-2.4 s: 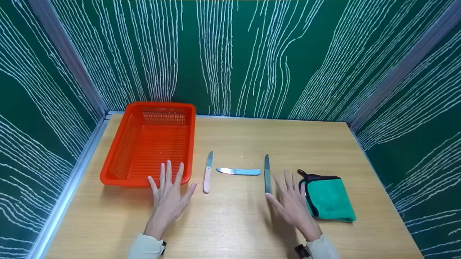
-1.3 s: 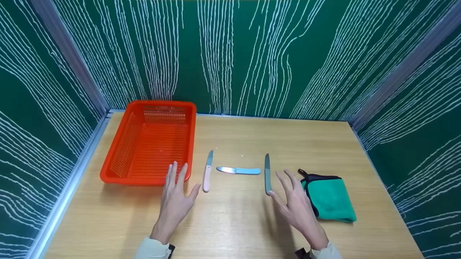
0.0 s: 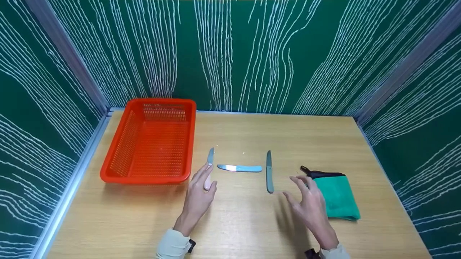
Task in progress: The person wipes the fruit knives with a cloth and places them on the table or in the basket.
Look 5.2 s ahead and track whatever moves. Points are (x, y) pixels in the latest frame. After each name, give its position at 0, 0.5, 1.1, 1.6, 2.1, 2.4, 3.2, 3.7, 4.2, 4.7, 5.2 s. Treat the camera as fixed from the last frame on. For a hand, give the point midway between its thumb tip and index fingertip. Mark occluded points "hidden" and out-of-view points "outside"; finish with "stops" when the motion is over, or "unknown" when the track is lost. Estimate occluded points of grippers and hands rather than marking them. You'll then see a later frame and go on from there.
pink-handled fruit knife: (210, 165) (210, 165) (210, 165) (210, 165) (209, 167) (209, 167) (209, 167) (212, 167) (216, 168) (223, 168) (227, 169)
green cloth with black trim: (335, 195) (335, 195) (335, 195) (335, 195) (335, 195) (332, 194) (332, 195) (331, 193) (332, 189) (323, 194) (321, 190)
left hand: (224, 172) (222, 172) (220, 172) (221, 174) (219, 176) (219, 176) (213, 177) (215, 176) (220, 178) (223, 179) (224, 178)
right hand: (296, 184) (305, 187) (311, 192) (315, 197) (318, 197) (320, 197) (324, 197) (328, 200) (337, 190) (332, 190) (336, 182)

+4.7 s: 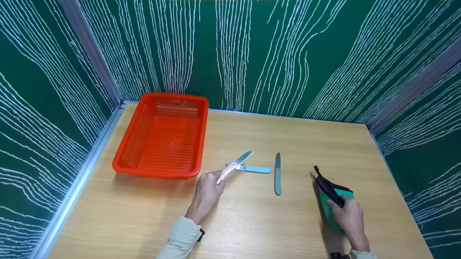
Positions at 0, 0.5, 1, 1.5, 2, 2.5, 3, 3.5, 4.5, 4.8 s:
pink-handled fruit knife: (233, 166) (238, 168) (242, 171) (250, 173) (259, 176) (255, 178) (254, 180) (255, 183) (257, 182) (259, 180)
green cloth with black trim: (333, 200) (332, 196) (331, 184) (316, 175) (290, 171) (289, 165) (288, 171) (284, 173) (306, 182) (294, 179)
left hand: (232, 177) (233, 177) (236, 179) (243, 182) (250, 185) (251, 185) (250, 186) (249, 188) stops
right hand: (342, 197) (347, 189) (350, 181) (337, 172) (307, 170) (282, 177) (282, 182) (282, 186) (328, 176) (309, 174)

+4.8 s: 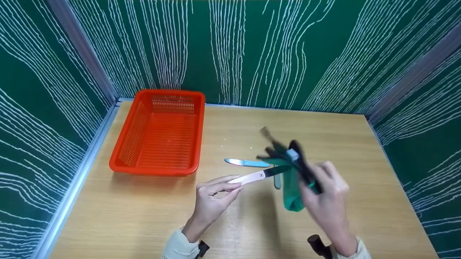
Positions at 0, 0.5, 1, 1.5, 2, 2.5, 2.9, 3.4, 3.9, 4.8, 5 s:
pink-handled fruit knife: (259, 176) (252, 180) (252, 176) (254, 175) (256, 176) (252, 179) (253, 179) (249, 176) (249, 175) (247, 178) (247, 179)
green cloth with black trim: (293, 173) (283, 168) (290, 176) (307, 178) (292, 176) (283, 172) (283, 172) (288, 177) (304, 176) (284, 170) (283, 170)
left hand: (249, 185) (247, 186) (242, 186) (243, 185) (246, 186) (245, 187) (244, 187) (238, 185) (238, 185) (242, 186) (242, 186)
right hand: (308, 167) (278, 182) (300, 174) (328, 168) (305, 167) (278, 182) (287, 182) (302, 173) (325, 167) (272, 183) (273, 183)

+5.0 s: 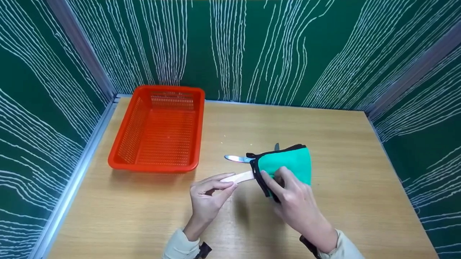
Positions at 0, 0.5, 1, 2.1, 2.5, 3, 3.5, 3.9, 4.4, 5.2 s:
green cloth with black trim: (285, 167) (285, 164) (290, 171) (296, 177) (297, 178) (301, 178) (304, 177) (306, 169) (277, 164) (281, 177)
left hand: (243, 183) (241, 182) (240, 182) (241, 180) (237, 176) (236, 173) (237, 173) (237, 172) (239, 172) (231, 170)
right hand: (275, 180) (286, 177) (298, 168) (306, 170) (307, 169) (315, 167) (320, 166) (324, 159) (280, 169) (292, 173)

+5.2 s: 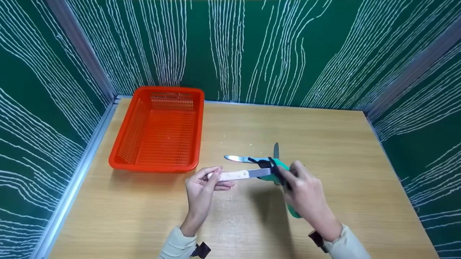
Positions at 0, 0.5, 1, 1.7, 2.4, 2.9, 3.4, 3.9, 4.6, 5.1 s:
green cloth with black trim: (280, 176) (302, 175) (291, 168) (277, 163) (301, 180) (305, 175) (281, 175) (275, 172) (295, 180) (296, 174)
right hand: (291, 172) (320, 163) (304, 157) (266, 173) (315, 166) (323, 160) (292, 165) (266, 182) (308, 167) (314, 159)

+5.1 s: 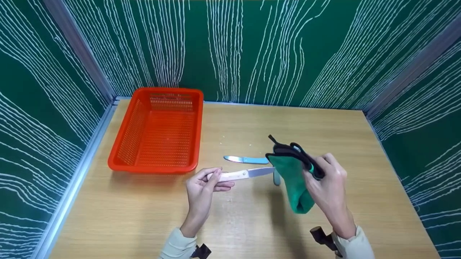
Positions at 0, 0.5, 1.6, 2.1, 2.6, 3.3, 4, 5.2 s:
pink-handled fruit knife: (242, 174) (243, 177) (239, 174) (230, 165) (211, 156) (174, 142) (157, 134) (159, 144)
green cloth with black trim: (295, 175) (279, 170) (294, 181) (292, 186) (295, 186) (297, 187) (301, 186) (310, 188)
left hand: (231, 169) (236, 170) (227, 169) (221, 170) (207, 164) (178, 154) (166, 143) (168, 148)
right hand: (313, 160) (268, 178) (307, 173) (305, 174) (309, 173) (311, 173) (317, 172) (327, 174)

